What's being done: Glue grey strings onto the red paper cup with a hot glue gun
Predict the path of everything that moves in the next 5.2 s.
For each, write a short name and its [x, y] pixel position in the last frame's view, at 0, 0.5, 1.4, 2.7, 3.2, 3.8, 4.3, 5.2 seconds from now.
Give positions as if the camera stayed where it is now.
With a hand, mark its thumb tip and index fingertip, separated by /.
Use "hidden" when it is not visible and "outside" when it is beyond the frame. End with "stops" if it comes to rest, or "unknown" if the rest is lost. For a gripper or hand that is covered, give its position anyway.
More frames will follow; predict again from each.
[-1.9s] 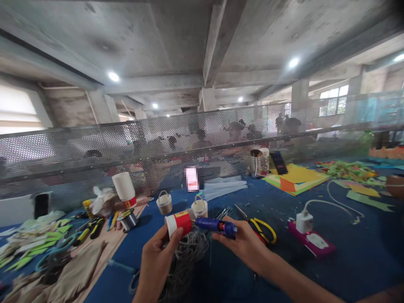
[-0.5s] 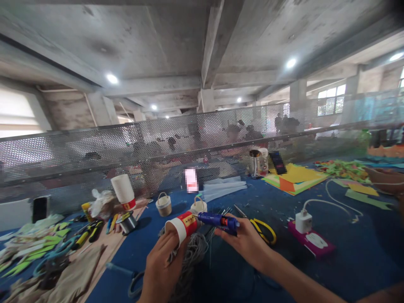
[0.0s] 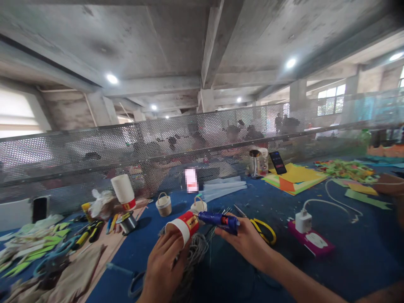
red and white paper cup: [184, 226] [180, 224] [175, 220] [177, 222] stops
blue hot glue gun: [222, 221] [221, 223] [224, 217] [245, 222] [249, 223] [247, 227] [248, 228] [251, 228]
bundle of grey strings: [194, 254] [194, 254] [194, 254] [194, 254] [194, 254] [194, 254] [194, 254] [180, 260]
left hand: [187, 241]/[190, 242] [184, 237]/[186, 237] [177, 227]/[177, 220] [176, 227]/[176, 217] [178, 228]/[177, 218] [178, 228]/[178, 218] [176, 226]/[177, 218] [178, 229]/[180, 222]
right hand: [218, 231]/[220, 230] [216, 233]/[219, 233] [218, 227]/[217, 227] [256, 230]/[252, 213] [261, 229]/[255, 216] [259, 232]/[254, 220] [258, 233]/[255, 226] [199, 231]/[198, 234]

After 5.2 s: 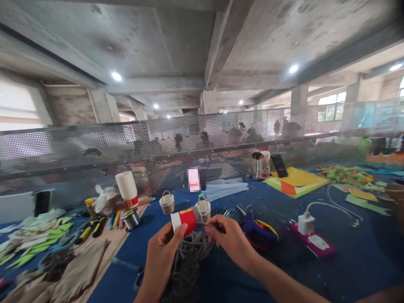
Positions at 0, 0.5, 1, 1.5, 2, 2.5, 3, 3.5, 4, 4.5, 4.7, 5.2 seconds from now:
red and white paper cup: [185, 221] [198, 235] [200, 240] [199, 241] [199, 242] [200, 244] [200, 245] [201, 245] [196, 226] [193, 225] stops
bundle of grey strings: [191, 254] [193, 265] [192, 271] [191, 272] [191, 274] [191, 276] [190, 278] [190, 277] [194, 261] stops
left hand: [187, 225]/[187, 219] [200, 235]/[199, 229] [201, 239]/[202, 234] [198, 241]/[200, 236] [197, 244]/[200, 238] [199, 247]/[199, 244] [197, 249]/[198, 250] [199, 249]/[199, 249] [195, 237]/[196, 224] [189, 228]/[194, 218] [192, 230]/[195, 225] [193, 231]/[196, 227]
right hand: [206, 228]/[205, 231] [216, 220]/[214, 221] [216, 219]/[216, 221] [215, 220]/[215, 223] [214, 223]/[214, 225] [213, 228]/[213, 229] [213, 231]/[214, 233] [212, 229]/[212, 232] [214, 220]/[213, 225] [210, 233]/[212, 231] [208, 237]/[209, 237] [215, 223]/[214, 223]

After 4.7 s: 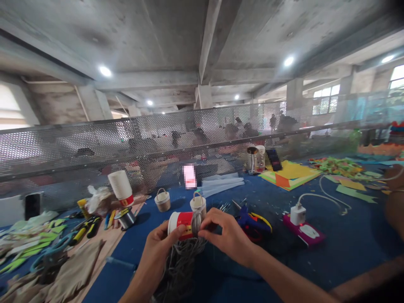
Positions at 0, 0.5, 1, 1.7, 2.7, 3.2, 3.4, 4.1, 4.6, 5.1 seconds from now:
red and white paper cup: [184, 224] [186, 224] [192, 231] [193, 236] stops
bundle of grey strings: [184, 258] [186, 257] [185, 265] [184, 270] stops
left hand: [184, 226]/[188, 221] [186, 228]/[189, 223] [193, 234]/[197, 231] [194, 240]/[197, 238] [196, 239]/[197, 243] [195, 240]/[196, 242] [194, 239]/[196, 242] [194, 238]/[195, 240] stops
right hand: [201, 233]/[202, 232] [208, 219]/[207, 218] [210, 208]/[211, 212] [210, 213]/[210, 216] [210, 213]/[210, 216] stops

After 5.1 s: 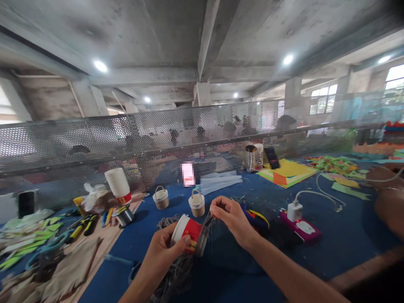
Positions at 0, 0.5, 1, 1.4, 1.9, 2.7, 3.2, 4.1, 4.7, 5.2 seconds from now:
red and white paper cup: [190, 233] [189, 233] [190, 235] [191, 236] [189, 229] [184, 219] [183, 219] [176, 217] stops
blue hot glue gun: [251, 216] [251, 216] [251, 216] [251, 216] [251, 216] [251, 216] [247, 220] [215, 212] [214, 218] [215, 218]
bundle of grey strings: [183, 265] [182, 265] [182, 266] [182, 267] [182, 262] [188, 243] stops
left hand: [191, 235]/[193, 235] [190, 235]/[191, 239] [191, 238]/[191, 240] [192, 238]/[191, 242] [191, 231]/[193, 229] [185, 227]/[185, 221] [184, 227]/[185, 219] [175, 220]/[180, 213] stops
right hand: [211, 207]/[211, 211] [211, 208]/[211, 211] [209, 211]/[209, 214] [208, 213]/[208, 216] [212, 205]/[211, 210] [254, 211]/[254, 209] [252, 222]/[251, 215] [209, 219]/[210, 221] [209, 232]/[213, 235] [210, 232]/[216, 237]

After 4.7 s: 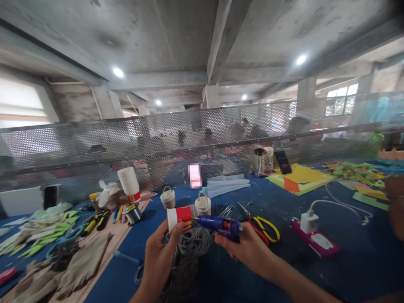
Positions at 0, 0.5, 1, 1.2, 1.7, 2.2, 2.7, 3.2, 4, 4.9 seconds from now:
blue hot glue gun: [222, 226] [222, 226] [225, 223] [225, 223] [226, 221] [227, 220] [227, 219] [228, 217] [228, 217] [226, 221]
left hand: [183, 224]/[185, 216] [183, 224]/[184, 215] [184, 226]/[183, 214] [185, 227]/[184, 214] [187, 230]/[188, 218] [188, 233]/[190, 219] [189, 232]/[192, 219] [191, 234]/[197, 225] [190, 234]/[196, 222] [187, 232]/[188, 220]
right hand: [215, 238]/[220, 241] [217, 238]/[222, 244] [217, 237]/[225, 245] [217, 236]/[224, 244] [218, 233]/[222, 240] [219, 231]/[222, 238] [220, 231]/[226, 239] [220, 229]/[226, 238] [221, 230]/[223, 236] [220, 234]/[223, 240]

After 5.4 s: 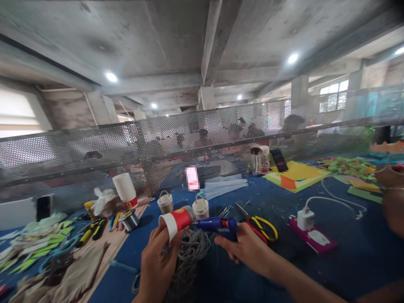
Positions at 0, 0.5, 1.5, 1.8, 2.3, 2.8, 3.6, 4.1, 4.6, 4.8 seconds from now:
red and white paper cup: [178, 221] [183, 221] [183, 223] [182, 224] [182, 226] [180, 224] [184, 224] [190, 229] [198, 237] [198, 239]
blue hot glue gun: [219, 226] [234, 207] [253, 224] [251, 224] [251, 227] [257, 228] stops
bundle of grey strings: [190, 252] [190, 252] [190, 252] [190, 252] [190, 252] [190, 252] [190, 257] [191, 260] [188, 272] [188, 273]
left hand: [181, 235]/[182, 221] [184, 232]/[184, 220] [185, 233]/[187, 222] [185, 234]/[187, 222] [183, 235]/[186, 222] [180, 232]/[184, 221] [185, 231]/[187, 222] [190, 234]/[194, 229] [198, 241]/[202, 242] [199, 244]/[203, 241]
right hand: [215, 239]/[221, 246] [222, 223]/[221, 213] [265, 230]/[259, 212] [264, 230]/[259, 212] [262, 231]/[260, 216] [204, 249]/[203, 227] [208, 232]/[208, 229] [215, 215]/[215, 214] [219, 210]/[215, 209] [219, 209]/[217, 210]

